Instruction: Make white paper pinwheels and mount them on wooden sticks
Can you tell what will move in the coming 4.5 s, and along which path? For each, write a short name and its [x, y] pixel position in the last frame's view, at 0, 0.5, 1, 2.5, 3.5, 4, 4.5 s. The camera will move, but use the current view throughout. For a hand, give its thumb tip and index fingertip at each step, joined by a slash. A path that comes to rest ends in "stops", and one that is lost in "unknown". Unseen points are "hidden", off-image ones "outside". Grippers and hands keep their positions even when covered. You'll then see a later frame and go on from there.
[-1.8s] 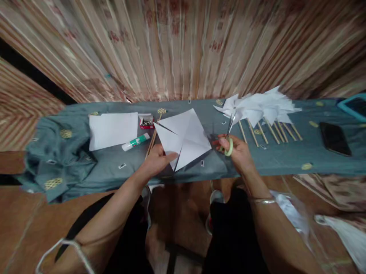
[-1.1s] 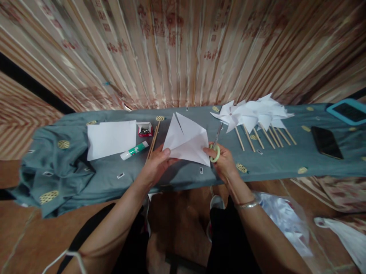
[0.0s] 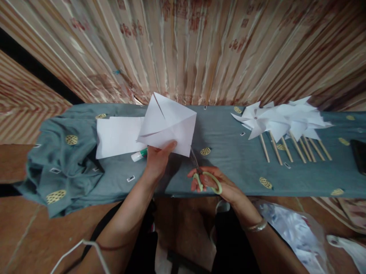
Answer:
white paper square with diagonal slits: [168, 126] [171, 129] [173, 130] [171, 128] [177, 134] stops
left hand: [179, 141]/[172, 135] [180, 145]/[172, 136] [182, 146]/[174, 137] [181, 150]/[175, 147] [184, 155]/[179, 149] stops
right hand: [200, 176]/[190, 177] [198, 179]/[187, 181] [197, 179]/[186, 181] [190, 182]/[187, 181] stops

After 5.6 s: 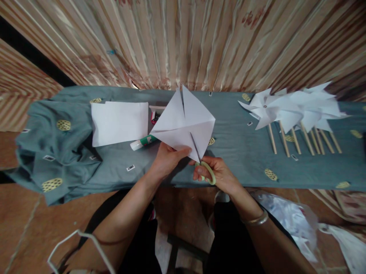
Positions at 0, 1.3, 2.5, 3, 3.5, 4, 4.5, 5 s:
white paper square with diagonal slits: [185, 126] [187, 127] [203, 137] [211, 148] [209, 136] [183, 117] [180, 118] [186, 120]
scissors with pale green handles: [201, 161] [201, 161] [256, 146] [247, 151] [241, 143] [217, 164] [210, 169] [210, 169]
left hand: [192, 149]/[188, 144] [195, 150]/[188, 145] [192, 151]/[191, 141] [200, 151]/[200, 147] [214, 153]/[207, 145] [189, 132]/[179, 123] [188, 132]/[178, 123] [191, 135]/[182, 135]
right hand: [195, 168]/[191, 168] [192, 170]/[193, 169] [238, 152]/[241, 142] [231, 159]/[233, 153] [224, 150]/[228, 144] [208, 170]/[204, 166] [204, 180]/[202, 176] [204, 179]/[202, 177]

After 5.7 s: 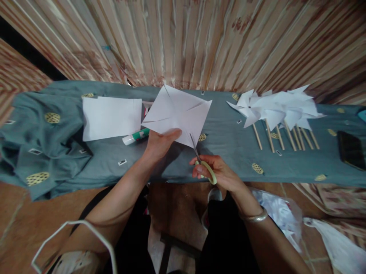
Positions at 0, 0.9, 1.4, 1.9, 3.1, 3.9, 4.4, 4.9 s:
white paper square with diagonal slits: [177, 115] [176, 115] [175, 115] [181, 119] [184, 121] [185, 122] [188, 124] [189, 124]
left hand: [184, 130]/[176, 129] [183, 129]/[173, 122] [182, 130]/[174, 123] [186, 133]/[176, 121] [188, 136]/[182, 127] [189, 138]/[185, 130] [191, 140]/[186, 130] [193, 141]/[187, 131]

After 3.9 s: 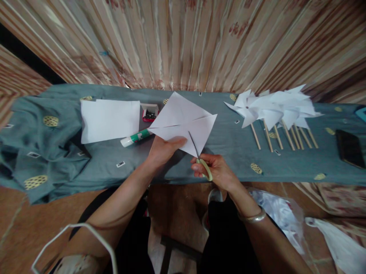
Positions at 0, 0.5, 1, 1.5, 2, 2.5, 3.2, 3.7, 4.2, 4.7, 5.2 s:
white paper square with diagonal slits: [182, 123] [186, 125] [187, 125] [186, 125] [186, 125] [186, 125] [188, 126] [187, 127] [185, 127] [184, 131] [195, 144]
scissors with pale green handles: [200, 158] [201, 158] [201, 158] [201, 158] [201, 158] [201, 157] [203, 158] [203, 158] [206, 166] [239, 158] [241, 148]
left hand: [187, 139]/[182, 131] [189, 141]/[183, 131] [190, 141]/[185, 132] [189, 141]/[184, 131] [190, 141]/[184, 131] [190, 141]/[184, 132] [191, 142]/[185, 132] [191, 142]/[186, 134] [189, 142]/[184, 134] [187, 144]/[180, 134] [197, 156]/[194, 150]
right hand: [189, 168]/[193, 166] [189, 169]/[193, 166] [189, 169]/[194, 167] [190, 169]/[194, 167] [190, 170]/[194, 167] [189, 169]/[194, 167] [190, 169]/[194, 167] [190, 168]/[193, 167] [194, 173]/[194, 170] [225, 162]/[234, 151] [235, 153]/[239, 145]

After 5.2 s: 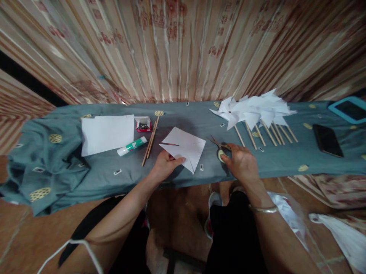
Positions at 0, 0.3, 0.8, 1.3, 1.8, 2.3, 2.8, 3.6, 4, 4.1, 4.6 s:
green and white glue stick: [134, 145] [134, 145] [134, 145] [134, 145] [134, 145] [136, 145] [134, 145] [174, 145] [194, 137] [194, 139] [198, 136]
white glue stick cap: [122, 151] [122, 151] [122, 151] [122, 151] [122, 151] [121, 152] [121, 152] [145, 158] [135, 151] [135, 151] [133, 155]
left hand: [186, 159]/[184, 154] [172, 153]/[160, 131] [184, 163]/[188, 151] [185, 165]/[186, 154] [185, 165]/[187, 154] [141, 148]/[141, 137] [128, 151]/[129, 145] [153, 159]/[153, 151] [140, 154]/[142, 145] [141, 154]/[143, 145] [172, 163]/[178, 155]
right hand: [222, 154]/[225, 146] [224, 153]/[226, 146] [189, 146]/[188, 142] [196, 143]/[194, 140] [209, 141]/[205, 138] [198, 141]/[194, 136] [192, 144]/[188, 140] [177, 141]/[179, 139] [202, 129]/[199, 133] [202, 129]/[198, 134] [204, 131]/[205, 135]

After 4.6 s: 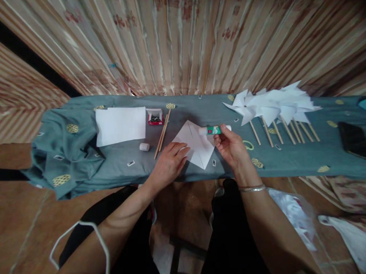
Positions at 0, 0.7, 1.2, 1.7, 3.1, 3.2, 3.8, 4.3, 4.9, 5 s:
green and white glue stick: [214, 130] [206, 134] [207, 134] [205, 134] [199, 133] [199, 133] [199, 135] [201, 136] stops
left hand: [185, 156]/[191, 149] [200, 164]/[201, 150] stops
right hand: [220, 125]/[220, 129] [203, 133]/[207, 132] [206, 133]/[209, 133] [200, 135]/[205, 133] [192, 137]/[197, 137] [192, 138]/[196, 136] [192, 140]/[195, 137] [193, 140]/[197, 139] stops

